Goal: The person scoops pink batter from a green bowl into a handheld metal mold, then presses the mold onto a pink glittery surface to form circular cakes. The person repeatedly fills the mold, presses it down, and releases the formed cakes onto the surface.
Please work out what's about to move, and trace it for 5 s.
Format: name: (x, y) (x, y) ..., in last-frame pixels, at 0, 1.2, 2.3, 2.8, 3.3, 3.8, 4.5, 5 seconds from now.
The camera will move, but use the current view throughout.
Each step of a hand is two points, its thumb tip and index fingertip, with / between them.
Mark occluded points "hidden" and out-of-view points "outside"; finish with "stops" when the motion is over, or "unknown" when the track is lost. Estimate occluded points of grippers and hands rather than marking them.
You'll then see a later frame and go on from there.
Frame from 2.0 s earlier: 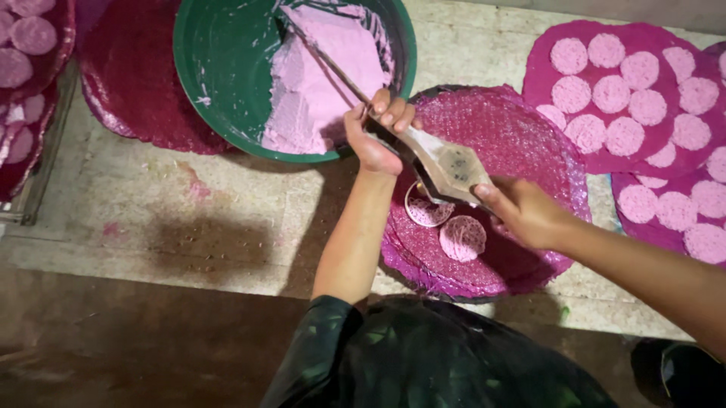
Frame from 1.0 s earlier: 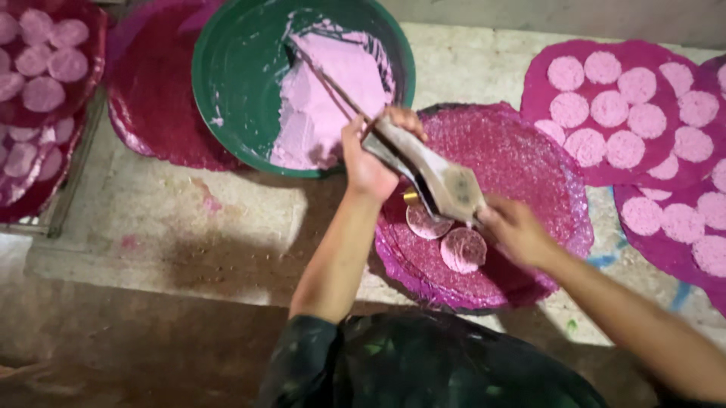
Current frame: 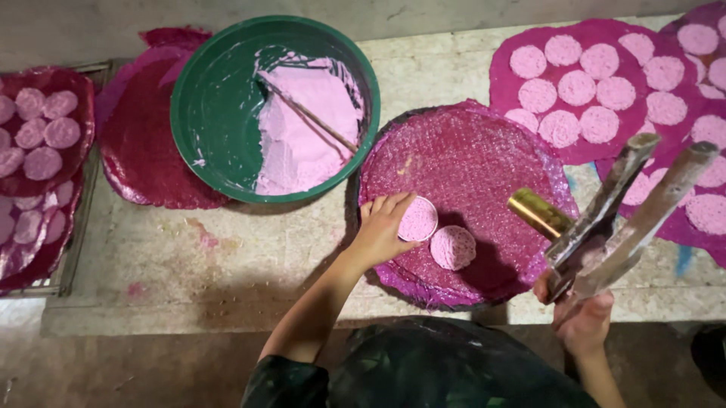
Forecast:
metal hand press with brass nozzle: (596, 238) (276, 394) (155, 135) (138, 141) (86, 136) (190, 182) (86, 171) (137, 150)
white ring mold: (415, 219) (414, 164) stops
long metal spatula: (309, 114) (309, 114) (282, 71) (306, 104) (286, 118) (285, 150) (302, 159) (255, 156)
left hand: (418, 247)/(415, 193) (255, 382)/(287, 360) (182, 158)/(179, 152) (161, 143)/(152, 136) (109, 137)/(56, 106) (193, 206)/(184, 166) (101, 171)/(75, 143) (156, 164)/(120, 123)
right hand: (612, 307)/(571, 271) outside/(328, 383) (263, 90)/(269, 82) (268, 110)/(261, 100) (257, 120)/(271, 122) (184, 200)/(175, 186) (192, 176)/(187, 158) (221, 182)/(218, 159)

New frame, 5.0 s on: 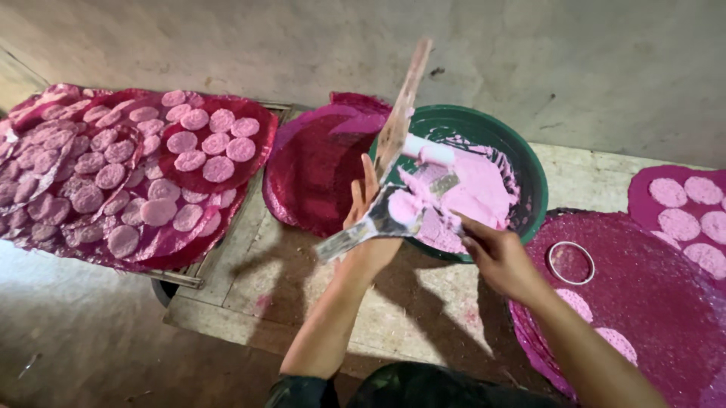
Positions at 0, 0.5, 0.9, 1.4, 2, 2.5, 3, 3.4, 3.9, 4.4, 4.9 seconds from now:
metal hand press with brass nozzle: (397, 198) (391, 197) (370, 193) (381, 199) (409, 212) (497, 358) (586, 382) outside outside outside (708, 350)
white ring mold: (571, 263) (571, 263) (571, 263) (571, 263) (571, 263) (571, 263) (571, 263) (571, 263) (571, 263) (585, 330) (581, 333)
long metal spatula: (456, 224) (487, 202) (545, 194) (493, 199) (476, 209) stops
round tray covered with glittery pink sheets: (618, 308) (618, 308) (618, 308) (618, 308) (618, 308) (618, 308) (618, 308) (619, 315) (588, 306) (606, 310) (606, 310)
left hand: (406, 213)/(395, 174) (414, 215)/(368, 155) (389, 225)/(384, 195) (380, 239)/(387, 210) (392, 261)/(423, 233) (504, 378)/(513, 360) outside/(600, 388) (541, 297)/(519, 273) (534, 363)/(512, 346) (599, 371)/(597, 349) (608, 319)/(587, 291)
right hand: (462, 244)/(456, 222) (493, 217)/(486, 188) (528, 197)/(513, 177) (499, 215)/(493, 195) (488, 176)/(512, 117) (543, 395)/(552, 391) outside/(602, 373) outside outside outside outside/(706, 371)

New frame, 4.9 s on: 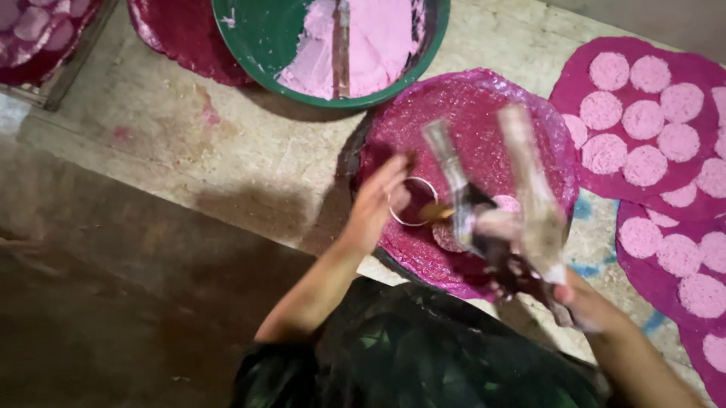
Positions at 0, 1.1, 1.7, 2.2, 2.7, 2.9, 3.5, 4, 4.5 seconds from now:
metal hand press with brass nozzle: (510, 227) (423, 160) (427, 159) (440, 156) (426, 176) (535, 184) (647, 235) (606, 239) (618, 234)
white ring mold: (413, 201) (413, 201) (413, 201) (413, 201) (413, 201) (411, 202) (428, 163) (412, 147) (416, 181)
left hand: (400, 179)/(404, 150) (310, 97)/(335, 92) (326, 79)/(350, 83) (344, 87)/(364, 87) (309, 91)/(356, 77) (416, 208)/(411, 146) (426, 200)/(424, 138) (362, 171)/(348, 148) (407, 213)/(410, 206)
right hand: (563, 287)/(509, 247) (471, 168)/(471, 213) (473, 174)/(476, 199) (486, 167)/(497, 208) (485, 206)/(460, 190) (546, 236)/(508, 219) (693, 309)/(636, 261) (651, 284)/(596, 248) (653, 307)/(589, 268)

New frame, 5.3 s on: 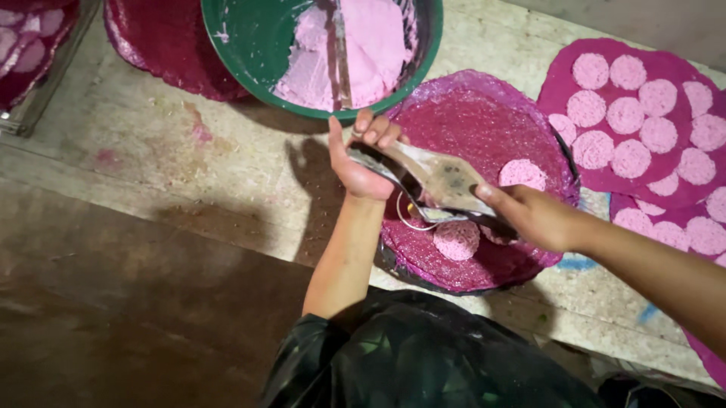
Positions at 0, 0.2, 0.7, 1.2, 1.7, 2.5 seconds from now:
metal hand press with brass nozzle: (440, 185) (434, 186) (428, 176) (438, 175) (422, 180) (570, 215)
left hand: (328, 117)/(359, 134) (329, 126)/(355, 139) (335, 114)/(351, 130) (350, 116)/(366, 131) (325, 115)/(364, 121) (428, 236)/(426, 169)
right hand: (482, 189)/(502, 230) (472, 191)/(493, 232) (464, 182)/(468, 190) (477, 180)/(492, 210) (468, 191)/(458, 196) (600, 272)/(547, 241)

